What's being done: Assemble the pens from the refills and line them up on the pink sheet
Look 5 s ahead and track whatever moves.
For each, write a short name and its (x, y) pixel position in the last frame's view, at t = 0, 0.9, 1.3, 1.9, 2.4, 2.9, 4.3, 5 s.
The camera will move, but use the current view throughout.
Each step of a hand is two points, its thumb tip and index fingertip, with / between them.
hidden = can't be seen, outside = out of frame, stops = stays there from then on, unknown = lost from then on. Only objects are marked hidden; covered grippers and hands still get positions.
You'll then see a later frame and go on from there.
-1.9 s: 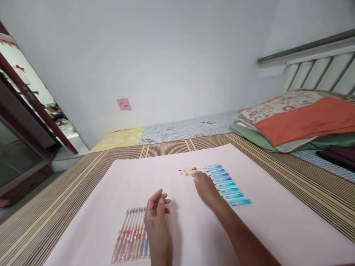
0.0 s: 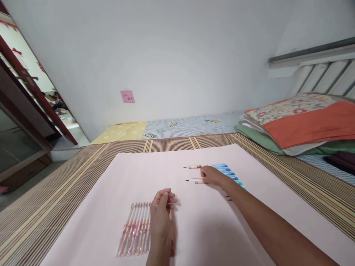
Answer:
white pen refill with dark tip: (196, 179) (196, 181) (197, 180) (199, 172) (203, 181) (203, 184) (192, 185) (194, 184)
peach pen top with brown bear: (200, 182) (200, 182) (200, 182) (200, 182) (200, 182) (200, 182) (204, 196) (211, 176)
peach lower pen barrel: (172, 198) (172, 190) (173, 191) (174, 190) (182, 191) (183, 194) stops
left hand: (169, 191)/(170, 190) (171, 191)/(173, 192) (172, 193)/(171, 193) (173, 193)/(173, 193) (180, 194)/(180, 194) (184, 196)/(183, 194) (185, 196)/(188, 194) (186, 195)/(186, 195)
right hand: (207, 180)/(204, 179) (204, 179)/(202, 182) (205, 185)/(204, 189) (207, 171)/(206, 171) (215, 174)/(216, 181) (211, 176)/(212, 185) (207, 193)/(202, 192) (213, 177)/(212, 174)

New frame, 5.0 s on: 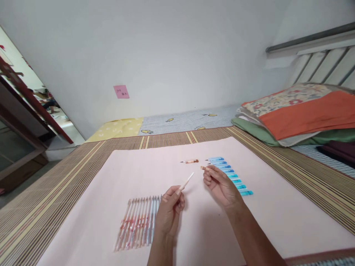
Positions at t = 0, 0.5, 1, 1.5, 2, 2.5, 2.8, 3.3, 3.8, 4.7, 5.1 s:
white pen refill with dark tip: (189, 178) (191, 179) (192, 182) (191, 189) hidden hidden hidden hidden hidden hidden hidden
peach pen top with brown bear: (207, 170) (205, 173) (206, 175) (209, 181) (205, 182) (205, 176) (203, 173) (202, 172) (202, 172) (198, 170) (196, 171)
peach lower pen barrel: (181, 189) (180, 189) (179, 191) (178, 194) (187, 194) (189, 191) (189, 190) (187, 193) (196, 193) (192, 191) (190, 192)
left hand: (181, 190)/(182, 189) (181, 189)/(182, 191) (181, 190)/(182, 192) (182, 191)/(183, 196) (183, 188)/(189, 203) (191, 191)/(190, 196) (189, 190)/(189, 196) (193, 192)/(190, 193) (196, 192)/(200, 200) (195, 192)/(194, 200) (194, 192)/(192, 200)
right hand: (208, 170)/(207, 168) (207, 174)/(207, 171) (208, 177)/(208, 174) (209, 184)/(209, 181) (205, 183)/(203, 182) (197, 181)/(201, 185) (194, 180)/(192, 180) (192, 178)/(196, 182) (194, 180)/(200, 185) (194, 179)/(191, 181) (190, 179)/(185, 183)

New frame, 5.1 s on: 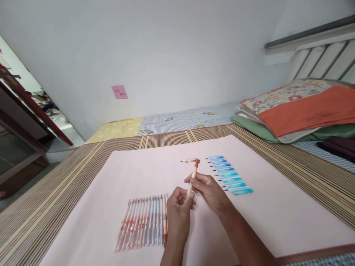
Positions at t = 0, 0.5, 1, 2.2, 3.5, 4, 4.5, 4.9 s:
peach pen top with brown bear: (195, 170) (194, 171) (190, 172) (197, 173) (190, 199) (184, 220) (178, 230) (175, 232)
peach lower pen barrel: (189, 191) (193, 202) (188, 193) (196, 204) (175, 198) (177, 201) (173, 206) (171, 206)
left hand: (193, 191)/(192, 199) (191, 192)/(199, 201) (193, 190)/(191, 201) (195, 192)/(203, 200) (164, 186)/(165, 192) (150, 185)/(152, 186) (153, 186)/(155, 187) (159, 187)/(161, 191)
right hand: (189, 178)/(185, 182) (191, 182)/(186, 189) (187, 181)/(184, 187) (201, 170)/(193, 161) (192, 199)/(193, 207) (182, 219)/(182, 214) (178, 225)/(184, 231) (177, 224)/(182, 230)

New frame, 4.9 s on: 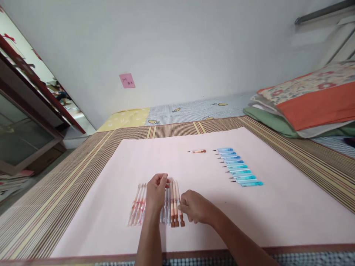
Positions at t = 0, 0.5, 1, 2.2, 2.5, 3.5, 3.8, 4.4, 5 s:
white pen refill with dark tip: (194, 151) (194, 151) (194, 151) (194, 151) (192, 151) (202, 182) stops
peach pen top with brown bear: (199, 151) (199, 151) (199, 151) (199, 151) (196, 152) (208, 187) stops
left hand: (167, 174)/(168, 178) (167, 174)/(168, 177) (167, 173)/(168, 177) (165, 173)/(166, 174) (164, 172)/(166, 174) (169, 172)/(170, 174) (170, 173)/(172, 174) (171, 173)/(173, 175) (174, 173)/(175, 175)
right hand: (183, 208)/(187, 214) (186, 232)/(189, 218) (185, 227)/(186, 220) (200, 159)/(196, 158) (200, 152)/(196, 153) (217, 180)/(213, 182) (215, 183)/(213, 184) (213, 181)/(208, 182) (214, 181)/(210, 182)

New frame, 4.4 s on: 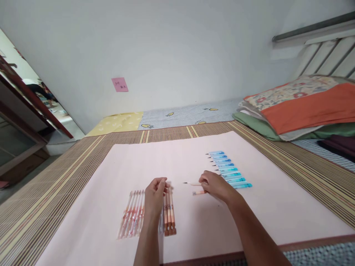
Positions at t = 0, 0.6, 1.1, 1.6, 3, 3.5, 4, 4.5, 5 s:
white pen refill with dark tip: (195, 184) (196, 184) (194, 180) (195, 182) (197, 167) (197, 169) (195, 173) (197, 172) (198, 172)
peach lower pen barrel: hidden hidden (174, 182) (176, 180) (178, 178) (178, 181) (181, 182) (190, 187) (189, 189)
left hand: (165, 178)/(166, 180) (167, 178)/(169, 180) (176, 179)/(175, 175) (174, 180)/(177, 183) (173, 180)/(174, 184) (177, 182)/(176, 179) (181, 183)/(182, 183) (189, 186)/(196, 189) (187, 188)/(195, 193)
right hand: (206, 185)/(202, 186) (208, 185)/(204, 186) (199, 180)/(198, 182) (204, 178)/(201, 180) (211, 159)/(211, 165) (210, 162)/(207, 166) (203, 166)/(202, 170) (201, 166)/(196, 168) (200, 166)/(196, 168)

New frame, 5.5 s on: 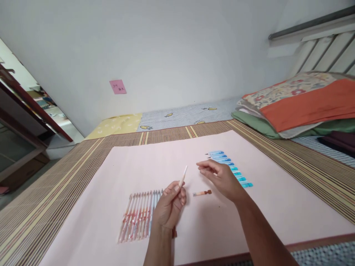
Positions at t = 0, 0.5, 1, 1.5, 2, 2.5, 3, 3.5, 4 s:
white pen refill with dark tip: (185, 172) (181, 171) (187, 173) (190, 176) (188, 181) hidden hidden hidden hidden
peach pen top with brown bear: (202, 193) (199, 188) (205, 167) (205, 170) (202, 173) (204, 170) (204, 168) stops
peach lower pen barrel: (180, 185) (177, 183) (178, 183) (180, 183) (180, 185) (188, 184) stops
left hand: (181, 187)/(184, 185) (177, 184)/(179, 183) (177, 183)/(179, 182) (179, 184)/(181, 183) (180, 182)/(183, 187) (185, 183)/(190, 189) (187, 182)/(188, 188) (189, 183)/(190, 187) (191, 183)/(192, 188)
right hand: (202, 172)/(198, 167) (203, 189)/(203, 189) (208, 168)/(207, 169) (209, 170)/(208, 168) (204, 174)/(202, 171) (197, 174)/(197, 176) (196, 176)/(191, 169) (196, 172)/(194, 172) (197, 171)/(194, 172)

